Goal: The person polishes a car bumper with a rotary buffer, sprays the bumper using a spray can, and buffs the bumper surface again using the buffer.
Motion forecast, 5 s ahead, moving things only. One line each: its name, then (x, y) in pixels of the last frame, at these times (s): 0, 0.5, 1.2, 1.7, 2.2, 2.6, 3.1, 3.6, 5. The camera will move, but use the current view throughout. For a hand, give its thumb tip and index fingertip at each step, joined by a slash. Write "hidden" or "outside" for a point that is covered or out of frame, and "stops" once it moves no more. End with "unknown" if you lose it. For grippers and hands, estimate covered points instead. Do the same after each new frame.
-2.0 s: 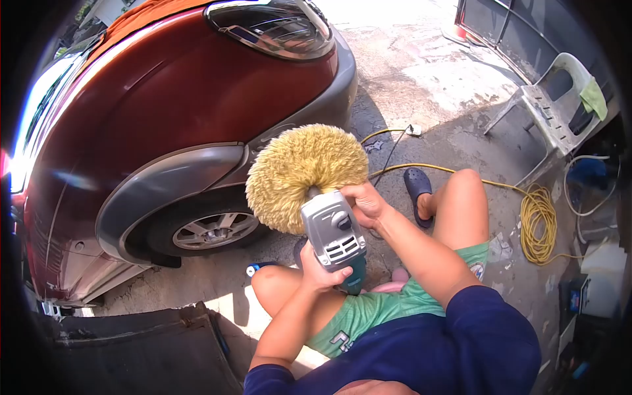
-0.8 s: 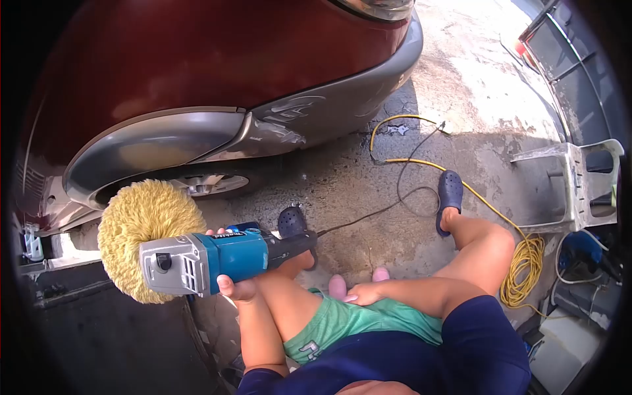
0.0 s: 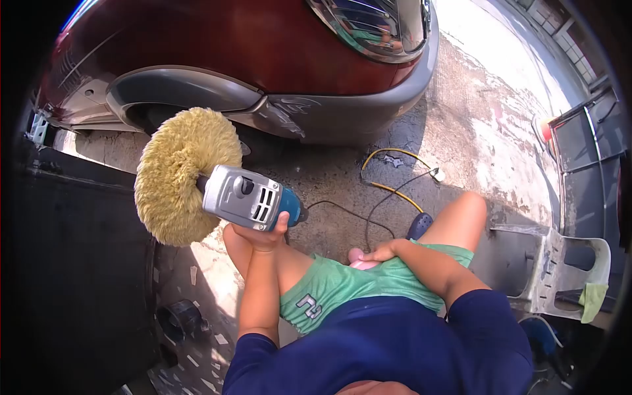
teal rotary buffer with yellow wool pad: (232, 193) (245, 179) (323, 192) (332, 184) (333, 182) (333, 185) (333, 185) (326, 183) (314, 175)
small pink plastic stool: (363, 262) (362, 262) (379, 264) (394, 266) stops
left hand: (283, 211)/(245, 187) (293, 202)/(260, 172) (343, 202)/(325, 192) (353, 190)/(337, 182) (348, 187)/(320, 180) (354, 190)/(319, 186) (351, 192)/(319, 184) (347, 191)/(314, 179) (342, 179)/(313, 166)
right hand: (357, 260)/(371, 261) (338, 274)/(343, 272) (324, 253)/(327, 253) (332, 242)/(335, 242) (338, 238)/(341, 238) (336, 242)/(336, 244) (335, 241)/(338, 243) (332, 246)/(334, 245) (333, 252)/(331, 244)

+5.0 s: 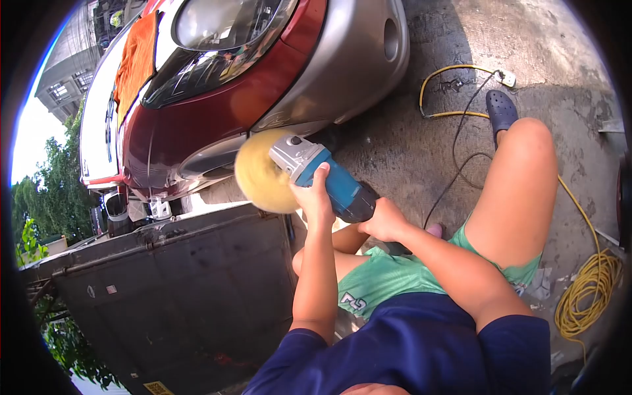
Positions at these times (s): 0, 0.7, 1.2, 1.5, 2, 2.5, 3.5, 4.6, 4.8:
teal rotary buffer with yellow wool pad: (307, 170) (300, 169) (294, 163) (292, 164) (291, 162) (304, 171) (302, 183) (305, 181) (306, 181)
left hand: (323, 164)/(306, 162) (316, 165)/(303, 162) (315, 155)/(290, 162) (313, 154)/(291, 161) (310, 154)/(289, 159) (321, 169)/(306, 165) (315, 189)/(304, 177) (310, 192)/(312, 173) (315, 191)/(314, 175)
right hand: (362, 228)/(369, 218) (361, 225)/(366, 216) (353, 225)/(360, 213) (353, 225)/(358, 213) (354, 224)/(361, 214) (367, 219)/(374, 210) (365, 219)/(370, 207) (368, 208)/(372, 195) (367, 207)/(371, 194)

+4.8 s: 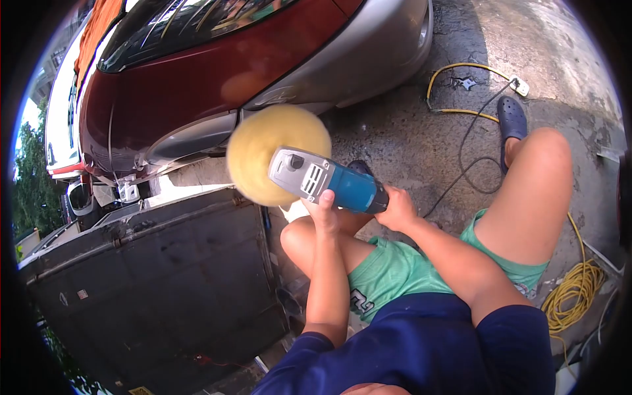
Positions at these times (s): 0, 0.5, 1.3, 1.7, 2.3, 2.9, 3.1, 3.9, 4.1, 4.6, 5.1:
teal rotary buffer with yellow wool pad: (309, 176) (304, 184) (285, 193) (298, 185) (277, 190) (315, 178) (316, 177) (363, 150) (374, 144) (346, 156) (335, 164)
left hand: (328, 193)/(320, 169) (322, 198)/(312, 175) (288, 211)/(288, 176) (303, 211)/(301, 169) (263, 211)/(272, 174) (345, 187)/(313, 172) (347, 183)/(312, 170) (394, 145)/(361, 145) (401, 139)/(369, 141) (377, 153)/(343, 150) (365, 166)/(343, 154)
right hand: (376, 208)/(380, 193) (372, 213)/(376, 199) (359, 211)/(360, 194) (369, 205)/(372, 192) (351, 204)/(349, 190) (372, 218)/(379, 205) (375, 219)/(379, 205) (403, 209)/(409, 202) (410, 204)/(415, 202) (390, 210)/(393, 199) (391, 200)/(391, 188)

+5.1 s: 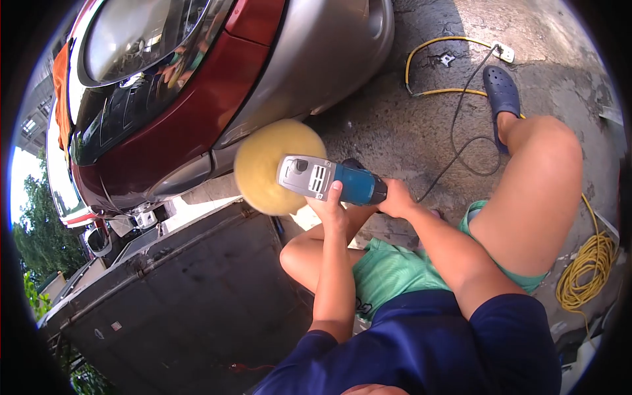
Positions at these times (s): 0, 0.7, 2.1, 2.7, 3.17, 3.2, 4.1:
teal rotary buffer with yellow wool pad: (313, 179) (321, 179) (321, 180) (316, 181) (326, 183) (328, 181) (348, 160)
left hand: (336, 181)/(317, 170) (341, 180)/(328, 168) (349, 180)/(327, 169) (339, 182)/(314, 173) (350, 180)/(327, 182) (353, 178)/(329, 180) (372, 152)/(340, 166)
right hand: (377, 202)/(377, 189) (384, 196)/(387, 186) (385, 200)/(385, 185) (382, 197)/(382, 186) (380, 221)/(382, 201) (380, 221)/(382, 201) (377, 219)/(377, 210)

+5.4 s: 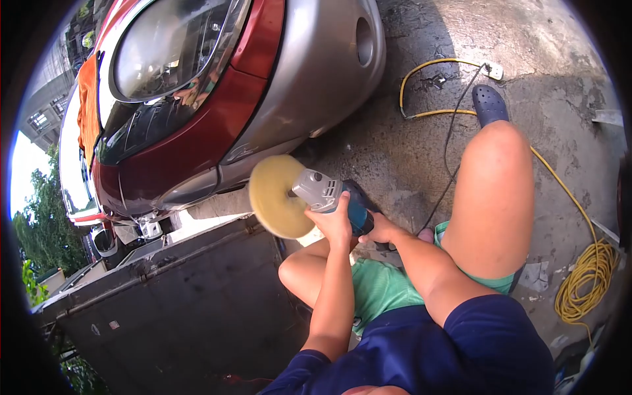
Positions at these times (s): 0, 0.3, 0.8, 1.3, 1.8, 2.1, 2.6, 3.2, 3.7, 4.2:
teal rotary buffer with yellow wool pad: (318, 196) (323, 183) (292, 192) (278, 197) (267, 205) (268, 205) (267, 209) (308, 182) (284, 198) (273, 205)
left hand: (345, 192)/(314, 199) (350, 179)/(317, 188) (312, 187)/(291, 194) (292, 204)/(275, 207) (279, 217)/(269, 208) (271, 230)/(266, 203) (269, 236)/(270, 205) (300, 231)/(300, 183) (279, 232)/(279, 196) (264, 235)/(263, 205)
right hand: (361, 242)/(360, 212) (364, 237)/(365, 219) (357, 234)/(358, 214) (340, 251)/(338, 228) (329, 253)/(334, 228) (334, 252)/(341, 223) (330, 247)/(335, 217) (362, 242)/(378, 214) (344, 245)/(352, 217) (338, 245)/(342, 219)

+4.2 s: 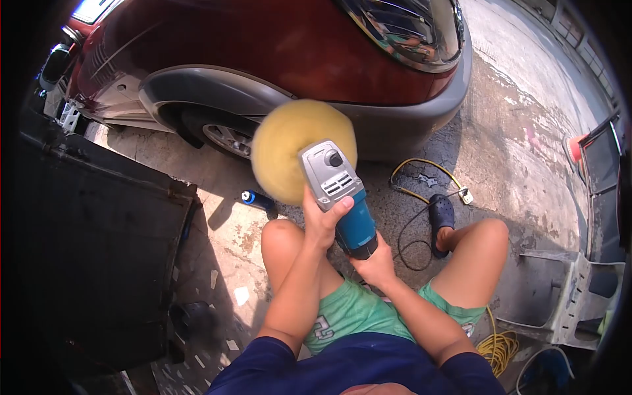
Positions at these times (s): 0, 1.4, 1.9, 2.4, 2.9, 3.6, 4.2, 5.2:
teal rotary buffer with yellow wool pad: (328, 180) (334, 187) (323, 182) (337, 173) (337, 174) (384, 189) (343, 183) (338, 181)
left hand: (349, 197)/(334, 171) (335, 204)/(347, 186) (326, 202)/(327, 175) (372, 198)/(338, 175) (377, 194)/(335, 175) (406, 215)/(385, 189) (353, 202)/(355, 184) (343, 200)/(356, 185)
right hand: (349, 254)/(362, 232) (354, 283)/(385, 244) (357, 278)/(383, 235) (363, 269)/(374, 241) (366, 266)/(367, 249) (381, 279)/(406, 247) (359, 272)/(391, 235) (358, 271)/(393, 235)

